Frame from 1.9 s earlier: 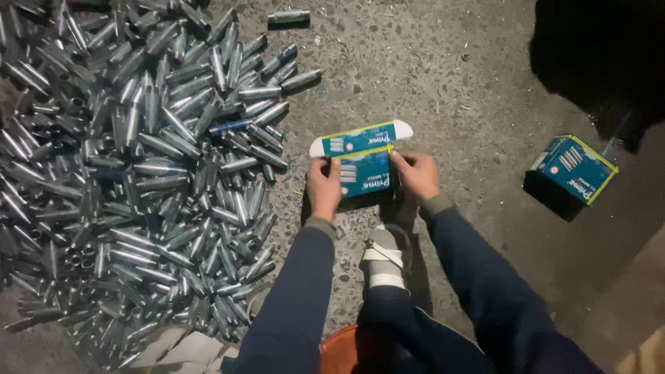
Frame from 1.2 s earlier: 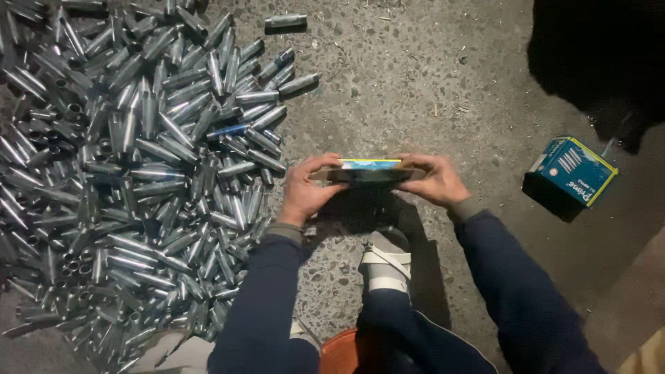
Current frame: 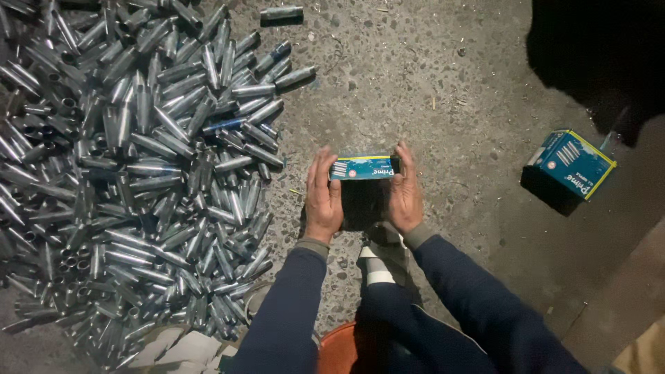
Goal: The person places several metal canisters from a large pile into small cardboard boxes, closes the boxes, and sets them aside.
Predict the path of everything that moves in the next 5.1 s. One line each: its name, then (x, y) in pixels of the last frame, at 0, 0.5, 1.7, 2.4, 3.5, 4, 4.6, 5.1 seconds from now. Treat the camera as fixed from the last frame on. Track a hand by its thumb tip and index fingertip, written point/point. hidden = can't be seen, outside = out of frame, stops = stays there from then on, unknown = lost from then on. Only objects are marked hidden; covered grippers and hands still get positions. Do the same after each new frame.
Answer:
teal Prime cardboard box: (363, 175) (360, 174) (362, 175) (363, 172) (364, 174) (363, 172) (364, 175) (362, 146)
left hand: (337, 179)/(336, 154) (337, 180)/(338, 170) (337, 173)/(336, 165) (336, 173)/(334, 150) (336, 174)/(333, 167) (335, 161)/(334, 151) (337, 155)/(335, 152) (308, 157)/(293, 136)
right hand: (397, 175)/(395, 149) (401, 175)/(391, 156) (406, 164)/(393, 155) (396, 169)/(394, 151) (406, 166)/(393, 154) (402, 155)/(392, 147) (399, 150)/(390, 150) (364, 152)/(346, 130)

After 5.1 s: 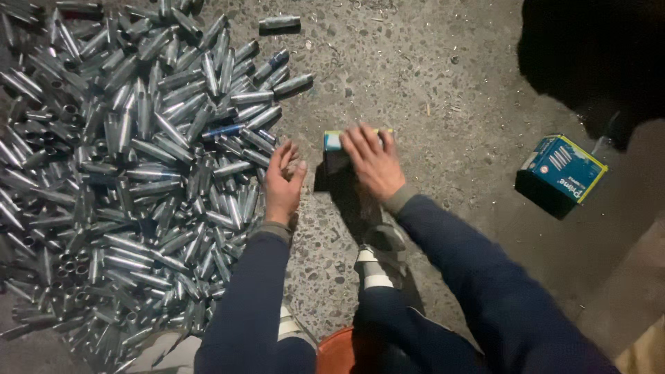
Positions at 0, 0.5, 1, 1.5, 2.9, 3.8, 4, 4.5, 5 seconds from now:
teal Prime cardboard box: (355, 149) (385, 161) (522, 204) (526, 207) stops
teal Prime cardboard box with brown interior: hidden hidden hidden hidden hidden (340, 185) (343, 218) (278, 149) (294, 173)
left hand: (304, 161)/(289, 140) (256, 244)/(257, 222) (234, 274)/(197, 240) (209, 321)/(136, 317) outside (276, 230)/(238, 118) (321, 260)/(299, 140) (293, 185)/(292, 155) (264, 188)/(293, 153)
right hand: (359, 156)/(341, 134) (390, 184)/(396, 132) (516, 233)/(543, 184) (436, 210)/(441, 181) (359, 203)/(356, 190) (369, 168)/(333, 158) (371, 175)/(345, 148) (376, 90)/(312, 104) (353, 137)/(355, 138)

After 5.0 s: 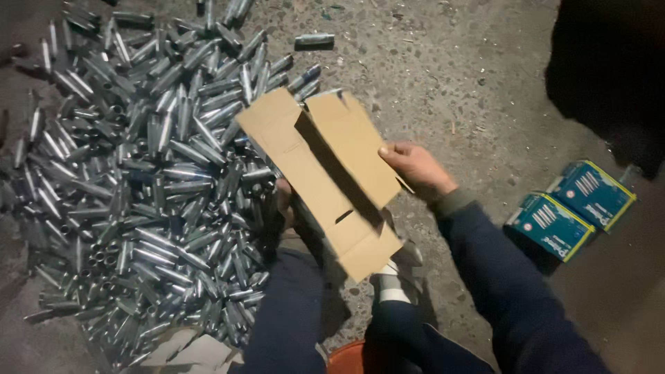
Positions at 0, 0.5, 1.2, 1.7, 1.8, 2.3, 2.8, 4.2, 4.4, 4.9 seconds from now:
teal Prime cardboard box with brown interior: (320, 182) (313, 175) (316, 172) (353, 179) (369, 192) (347, 191) (355, 186) (353, 190) (351, 193) (355, 189)
left hand: (291, 194)/(319, 163) (278, 181)/(274, 168) (329, 194)/(313, 155) (372, 229)/(358, 157) (381, 238)/(370, 159) (355, 224)/(355, 194) (341, 194)/(325, 124) (343, 201)/(334, 200) (332, 194)/(330, 196) (324, 181)/(326, 173)
right hand: (379, 151)/(380, 152) (357, 191)/(371, 193) (365, 192)/(374, 177) (358, 196)/(362, 197) (358, 198)/(363, 196) (367, 200)/(372, 200) (376, 197)/(384, 198) (389, 187)/(403, 175) (391, 191)/(404, 176) (387, 168)/(391, 147)

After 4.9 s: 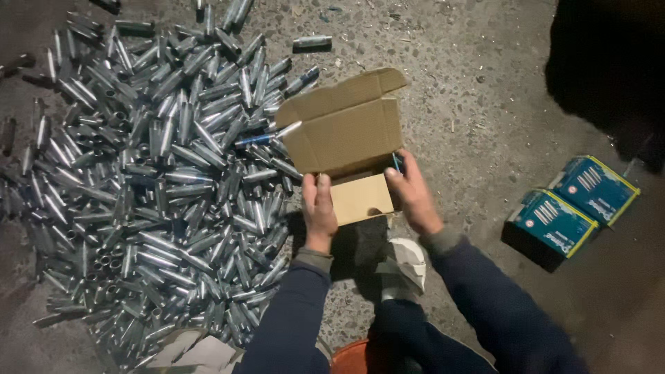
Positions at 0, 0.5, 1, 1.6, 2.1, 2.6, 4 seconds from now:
teal Prime cardboard box with brown interior: (356, 187) (372, 179) (374, 172) (374, 160) stops
left hand: (324, 180)/(327, 172) (347, 170)/(334, 160) (332, 189)/(311, 178) (293, 227)/(245, 214) (265, 213)/(249, 208) (279, 220)/(254, 203) (284, 208)/(270, 215)
right hand: (387, 166)/(391, 145) (394, 163)/(403, 151) (396, 167)/(419, 157) (367, 155)/(378, 133) (282, 164)/(287, 141) (289, 161)/(296, 150) (299, 198)/(303, 187)

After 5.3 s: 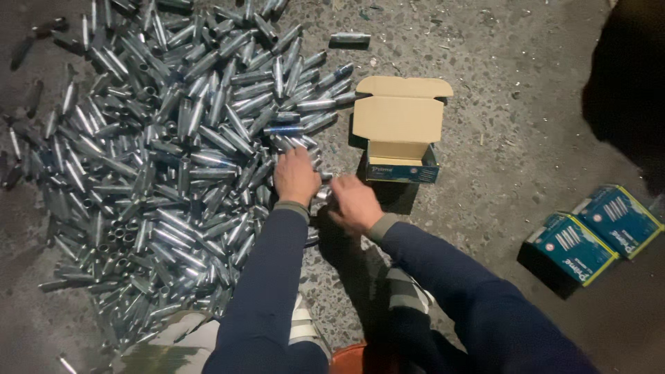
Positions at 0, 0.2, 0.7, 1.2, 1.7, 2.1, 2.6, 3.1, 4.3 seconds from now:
teal Prime cardboard box with brown interior: (401, 161) (401, 161) (401, 161) (401, 161) (401, 161) (401, 161) (401, 162) (396, 178) (397, 176)
small bunch of silver metal canisters: (326, 193) (321, 187) (321, 186) (333, 184) (332, 168) (336, 183) (391, 155) (382, 174) (380, 173)
handful of silver metal canisters: hidden hidden hidden hidden hidden hidden (320, 173) (327, 180) (327, 192)
left hand: (314, 173)/(303, 158) (307, 178)/(299, 164) (299, 168)/(274, 154) (305, 184)/(286, 170) (317, 191)/(308, 172) (319, 186)/(302, 161) (329, 195)/(304, 170) (328, 193)/(311, 172) (335, 198)/(323, 184)
right hand: (335, 218)/(335, 189) (328, 191)/(327, 182) (323, 197)/(316, 186) (338, 203)/(330, 176) (330, 181)/(325, 166) (335, 188)/(342, 184) (391, 164)/(398, 173) (376, 173)/(385, 181) (375, 192)/(376, 190)

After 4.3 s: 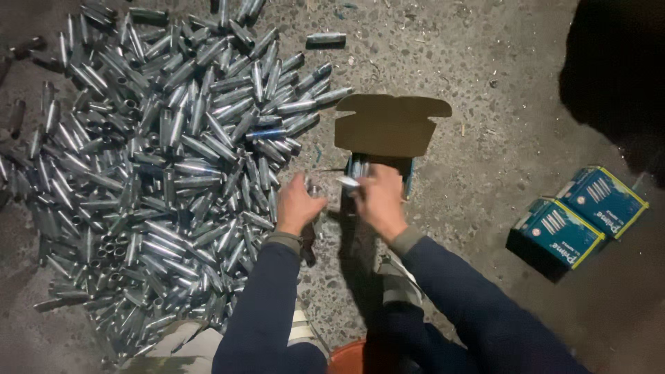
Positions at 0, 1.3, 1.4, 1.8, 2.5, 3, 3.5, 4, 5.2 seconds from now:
handful of silver metal canisters: (313, 193) (329, 205) (330, 209) (337, 209) (339, 206) (341, 201) (345, 202) (333, 195) (333, 200)
silver metal canister: (350, 182) (375, 172) stops
silver metal canister: hidden (340, 187) (346, 189) (385, 167) stops
silver metal canister: hidden hidden hidden hidden (354, 198) (400, 165) (391, 166) (393, 172) (393, 172)
left hand: (321, 199)/(308, 186) (344, 193)/(329, 182) (346, 198)/(333, 184) (352, 205)/(341, 191) (355, 199)/(342, 186) (358, 187)/(341, 178) (357, 190)/(341, 183) (349, 168)/(336, 175) (351, 181)/(339, 184)
right hand: (360, 190)/(361, 188) (334, 206)/(339, 181) (341, 209)/(345, 184) (380, 174)/(395, 172) (361, 195)/(363, 196) (396, 178)/(407, 177) (387, 177)/(396, 180) (387, 191)/(396, 184) (399, 168)/(414, 163)

